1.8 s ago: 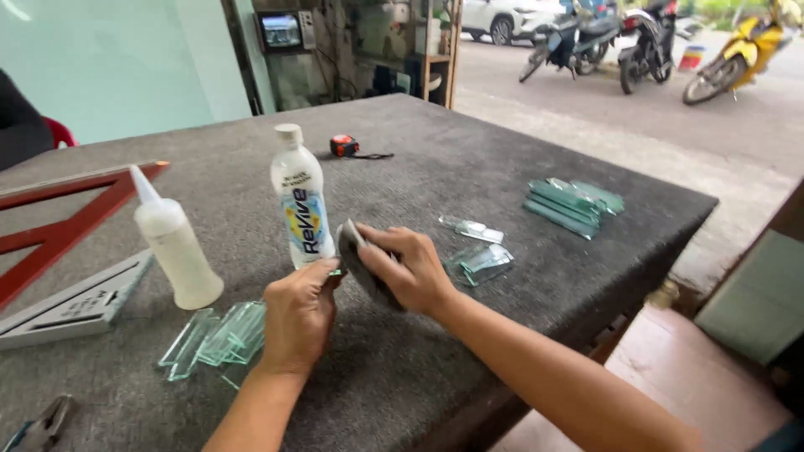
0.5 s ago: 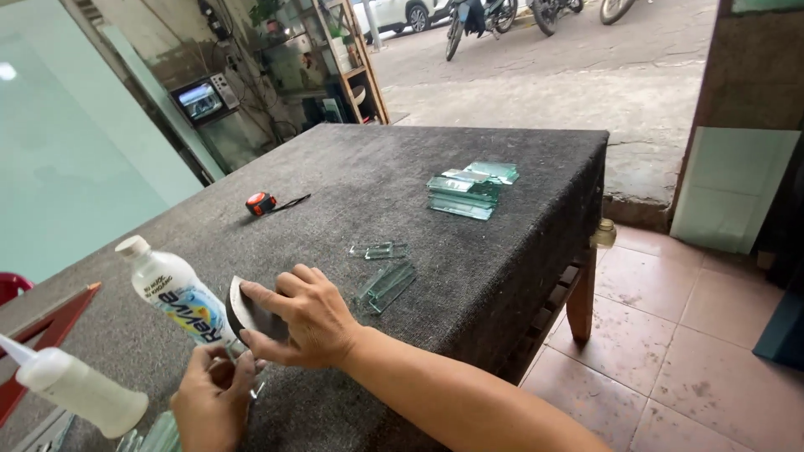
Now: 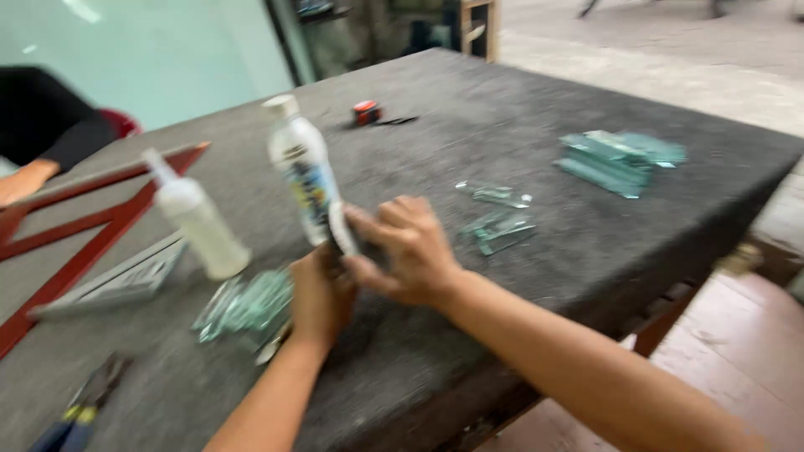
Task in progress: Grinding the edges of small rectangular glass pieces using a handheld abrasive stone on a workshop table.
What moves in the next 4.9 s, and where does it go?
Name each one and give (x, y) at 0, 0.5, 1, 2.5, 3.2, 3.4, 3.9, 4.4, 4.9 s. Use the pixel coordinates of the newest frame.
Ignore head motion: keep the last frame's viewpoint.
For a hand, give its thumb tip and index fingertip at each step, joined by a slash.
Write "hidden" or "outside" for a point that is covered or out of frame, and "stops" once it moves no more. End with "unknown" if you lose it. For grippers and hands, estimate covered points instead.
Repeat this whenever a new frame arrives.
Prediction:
gray abrasive stone disc: (342, 236) (361, 232) (364, 248) (328, 272) (327, 290) (337, 261) (368, 220) (365, 223) (366, 234)
small rectangular glass piece: (338, 259) (338, 250) hidden hidden hidden (341, 297) (336, 275) (336, 246) (335, 245)
left hand: (353, 253)/(353, 263) (347, 257)/(349, 255) (335, 248)/(345, 240) (333, 243)/(345, 230) (340, 237)/(354, 240) (353, 242)/(356, 253) (344, 249)/(345, 244) (355, 246)/(356, 246) (348, 242)/(356, 241)
right hand: (347, 246)/(348, 205) (356, 243)/(352, 203) (366, 247)/(354, 209) (342, 293)/(320, 241) (339, 288)/(319, 235) (353, 273)/(333, 220) (369, 217)/(370, 179) (363, 225)/(363, 188) (368, 240)/(363, 200)

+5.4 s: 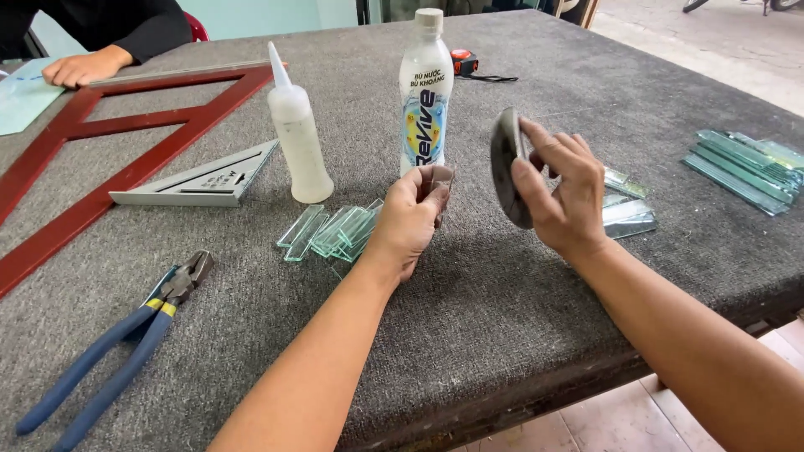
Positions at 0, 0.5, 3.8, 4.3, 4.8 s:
gray abrasive stone disc: (509, 168) (512, 168) hidden hidden outside
Revive plastic bottle: (426, 98) (426, 98) (426, 98) (414, 101) (612, 309)
small rectangular glass piece: (438, 191) (433, 183) (359, 235) stops
left hand: (443, 187)/(454, 177) (448, 174)/(449, 182) (567, 187)/(547, 171) (448, 121)/(403, 106) (639, 378)/(629, 292)

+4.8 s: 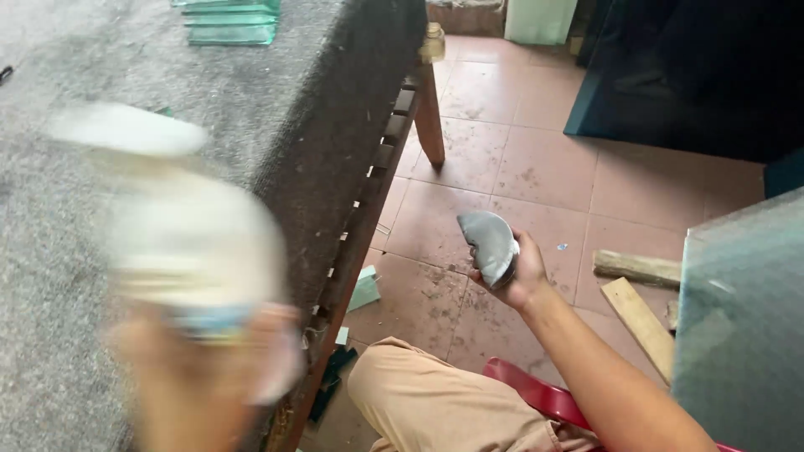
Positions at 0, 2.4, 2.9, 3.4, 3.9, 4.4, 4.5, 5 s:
gray abrasive stone disc: (490, 246) hidden hidden (433, 207) outside outside outside outside
Revive plastic bottle: (195, 270) outside stops
small rectangular glass piece: (125, 220) (125, 220) (113, 254) outside outside outside outside outside
left hand: (259, 299)/(176, 252) (172, 229)/(137, 221) (167, 246)/(152, 235) (19, 310)/(37, 309) outside outside outside outside

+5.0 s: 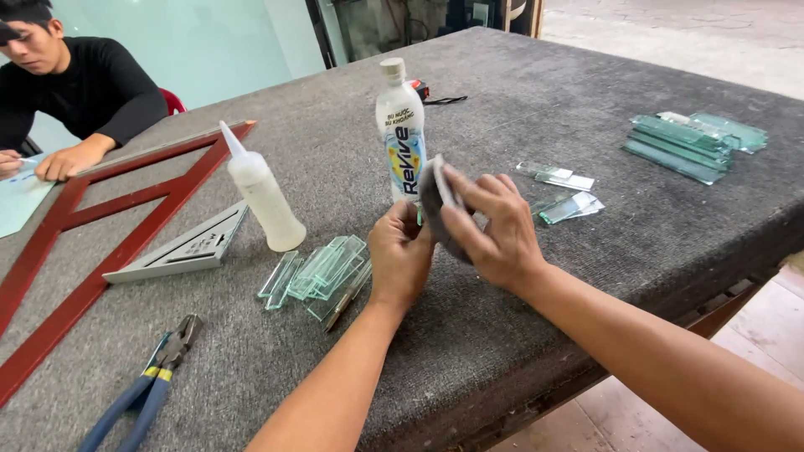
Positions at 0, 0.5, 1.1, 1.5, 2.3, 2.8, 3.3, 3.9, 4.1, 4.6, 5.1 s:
gray abrasive stone disc: (441, 208) (447, 204) (445, 211) (454, 206) (493, 178) (465, 203) (425, 224) (426, 220) (437, 200) (437, 199) (453, 204)
small rectangular glass piece: (420, 213) (426, 214) (421, 214) (428, 216) (427, 205) (400, 215) (412, 246) (415, 257) (415, 250) (416, 235) (423, 249)
left hand: (453, 206)/(440, 227) (447, 209)/(441, 219) (441, 211)/(435, 226) (445, 213)/(435, 231) (429, 197)/(426, 206) (381, 194)/(393, 185) (400, 212)/(410, 214) (430, 213)/(434, 212) (438, 230)/(449, 216) (436, 214)/(438, 206) (431, 215)/(436, 220)
right hand: (448, 203)/(449, 168) (450, 202)/(449, 167) (461, 203)/(455, 164) (464, 206)/(454, 166) (493, 163)/(501, 143) (476, 201)/(470, 155) (442, 248)/(426, 196) (441, 254)/(424, 204) (442, 231)/(434, 186) (445, 229)/(436, 190) (450, 222)/(445, 185)

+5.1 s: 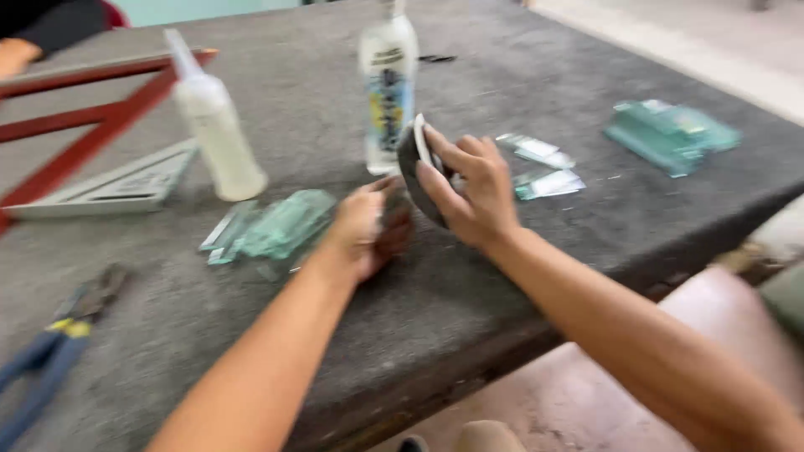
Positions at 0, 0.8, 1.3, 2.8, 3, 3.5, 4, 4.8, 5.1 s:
gray abrasive stone disc: (421, 171) (445, 153) (450, 153) (411, 173) (406, 177) (397, 189) (402, 164) (420, 189) (421, 195)
small rectangular glass piece: (382, 218) (389, 214) (372, 200) hidden hidden hidden hidden hidden hidden
left hand: (393, 183)/(398, 188) (392, 179)/(414, 175) (384, 183)/(396, 178) (402, 216)/(403, 214) (400, 215)/(401, 214) (396, 221)/(396, 214) (397, 229)/(407, 213) (373, 187)/(384, 191) (374, 193)/(382, 201)
right hand: (416, 190)/(414, 148) (446, 148)/(457, 112) (452, 148)/(465, 112) (412, 182)/(416, 135) (411, 188)/(414, 140) (417, 192)/(416, 141) (420, 191)/(414, 143) (429, 202)/(418, 162) (428, 199)/(419, 159)

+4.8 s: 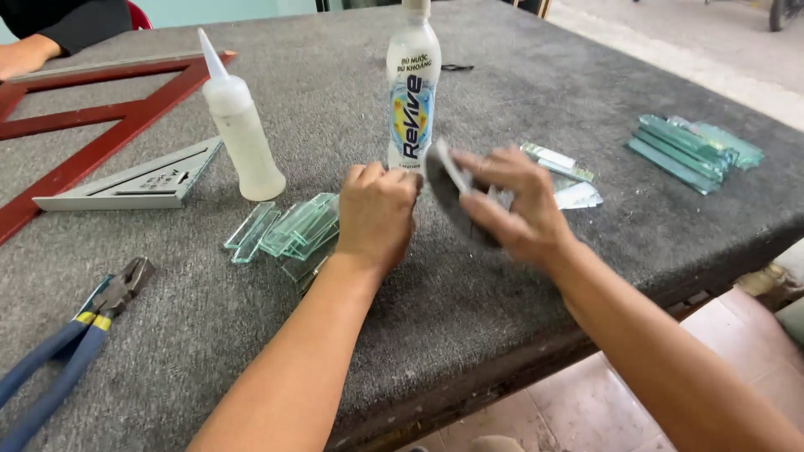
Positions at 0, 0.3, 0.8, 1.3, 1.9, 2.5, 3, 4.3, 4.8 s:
gray abrasive stone disc: (455, 192) (456, 198) (480, 173) (442, 198) (442, 166) (424, 212) (424, 201) (438, 192) (436, 211)
small rectangular glass piece: hidden hidden (427, 181) (407, 187) (403, 236) (411, 235) (417, 233) (401, 216) (413, 218)
left hand: (405, 189)/(416, 193) (406, 195)/(413, 203) (429, 186)/(430, 183) (399, 161)/(414, 175) (422, 211)/(416, 205) (412, 194)/(419, 202) (436, 196)/(437, 203) (412, 175)/(418, 190) (425, 184)/(428, 191)
right hand: (464, 206)/(454, 165) (463, 203)/(455, 162) (480, 167)/(488, 128) (466, 226)/(449, 160) (441, 208)/(441, 156) (441, 219)/(435, 166) (440, 214)/(429, 156) (445, 209)/(438, 163) (452, 213)/(437, 168)

